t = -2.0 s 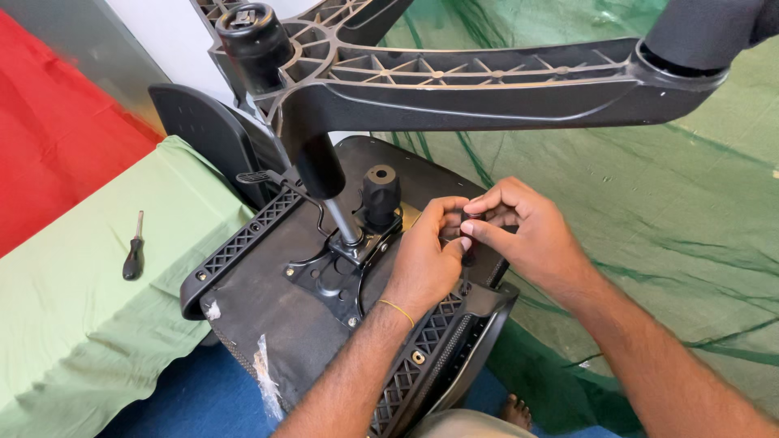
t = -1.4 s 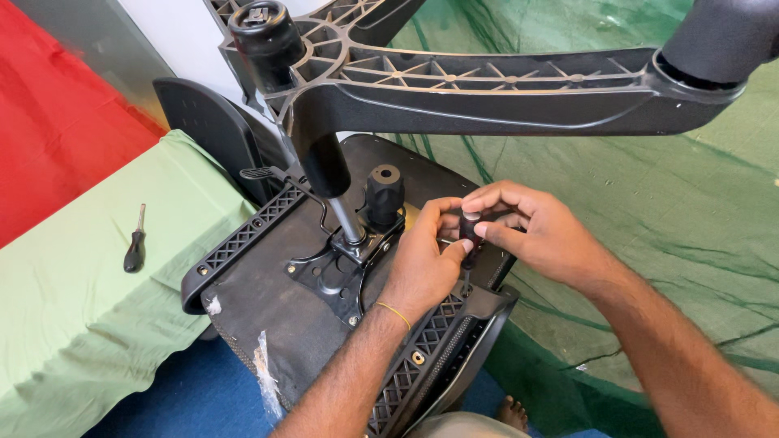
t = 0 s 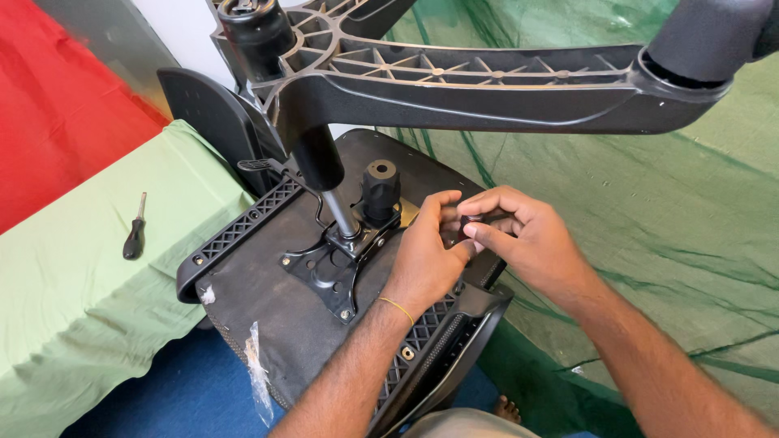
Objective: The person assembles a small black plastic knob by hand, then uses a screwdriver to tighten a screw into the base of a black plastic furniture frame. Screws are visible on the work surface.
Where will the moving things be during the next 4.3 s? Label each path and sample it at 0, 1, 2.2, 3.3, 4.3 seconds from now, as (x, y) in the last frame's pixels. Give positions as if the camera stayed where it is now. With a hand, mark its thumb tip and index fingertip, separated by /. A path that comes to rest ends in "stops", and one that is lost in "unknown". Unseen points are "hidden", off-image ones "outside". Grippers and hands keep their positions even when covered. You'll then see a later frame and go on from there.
left hand: (481, 243)/(460, 195) (477, 248)/(456, 199) (474, 242)/(457, 194) (477, 247)/(463, 201) (460, 245)/(457, 196)

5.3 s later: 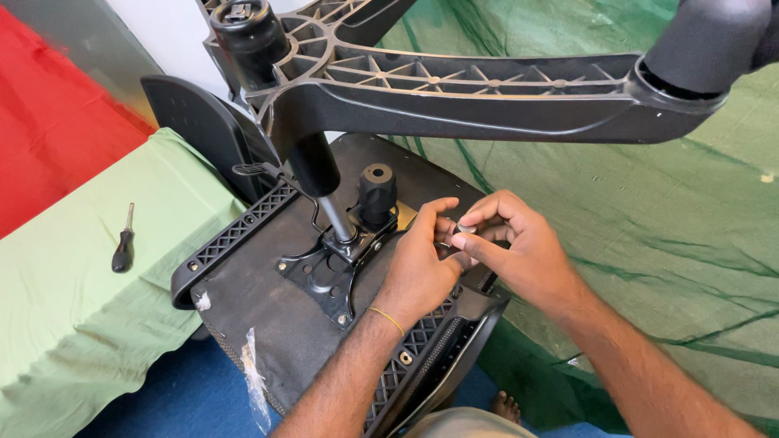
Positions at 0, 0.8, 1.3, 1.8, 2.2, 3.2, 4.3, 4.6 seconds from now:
right hand: (460, 240)/(467, 224) (473, 240)/(456, 228) (469, 239)/(452, 222) (467, 232)/(461, 214) (462, 237)/(457, 218) (475, 231)/(455, 214) (479, 237)/(463, 221) (470, 236)/(468, 217)

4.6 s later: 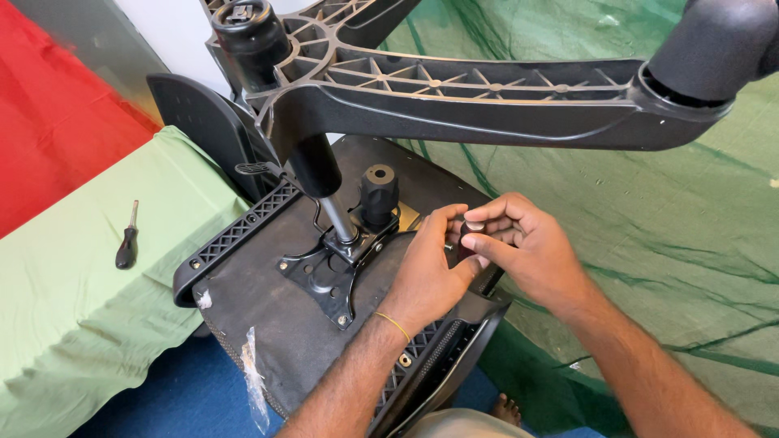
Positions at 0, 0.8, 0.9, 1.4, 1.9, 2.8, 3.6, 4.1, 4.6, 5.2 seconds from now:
left hand: (481, 259)/(465, 208) (472, 254)/(464, 212) (468, 248)/(465, 208) (471, 251)/(460, 205) (471, 252)/(455, 202) (478, 255)/(452, 200) stops
right hand: (471, 238)/(469, 219) (477, 236)/(463, 218) (479, 237)/(460, 219) (479, 238)/(459, 220) (470, 239)/(452, 219) (464, 237)/(465, 216) stops

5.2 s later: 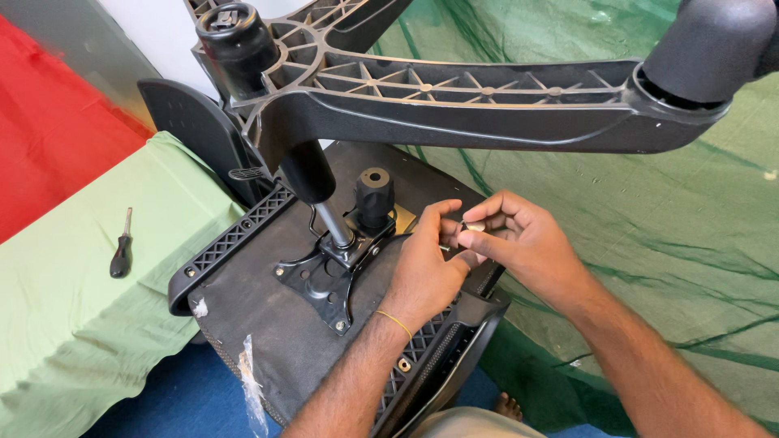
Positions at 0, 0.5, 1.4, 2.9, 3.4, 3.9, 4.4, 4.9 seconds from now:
right hand: (467, 234)/(466, 219) (467, 239)/(467, 220) (482, 237)/(461, 218) (464, 241)/(463, 225) (465, 251)/(466, 229) (469, 245)/(462, 227) (476, 242)/(456, 224) (475, 239)/(463, 219)

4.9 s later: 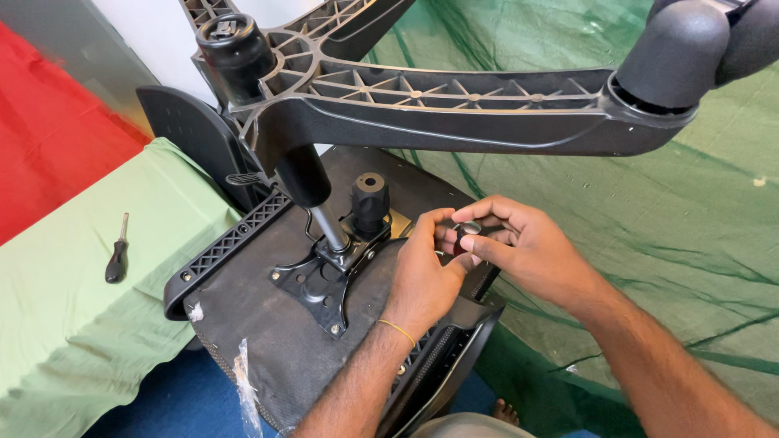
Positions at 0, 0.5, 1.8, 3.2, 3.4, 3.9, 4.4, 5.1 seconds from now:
right hand: (468, 241)/(457, 221) (462, 247)/(464, 223) (461, 250)/(458, 230) (452, 254)/(458, 233) (466, 245)/(449, 227) (461, 241)/(455, 224) (456, 249)/(464, 230) (461, 241)/(457, 223)

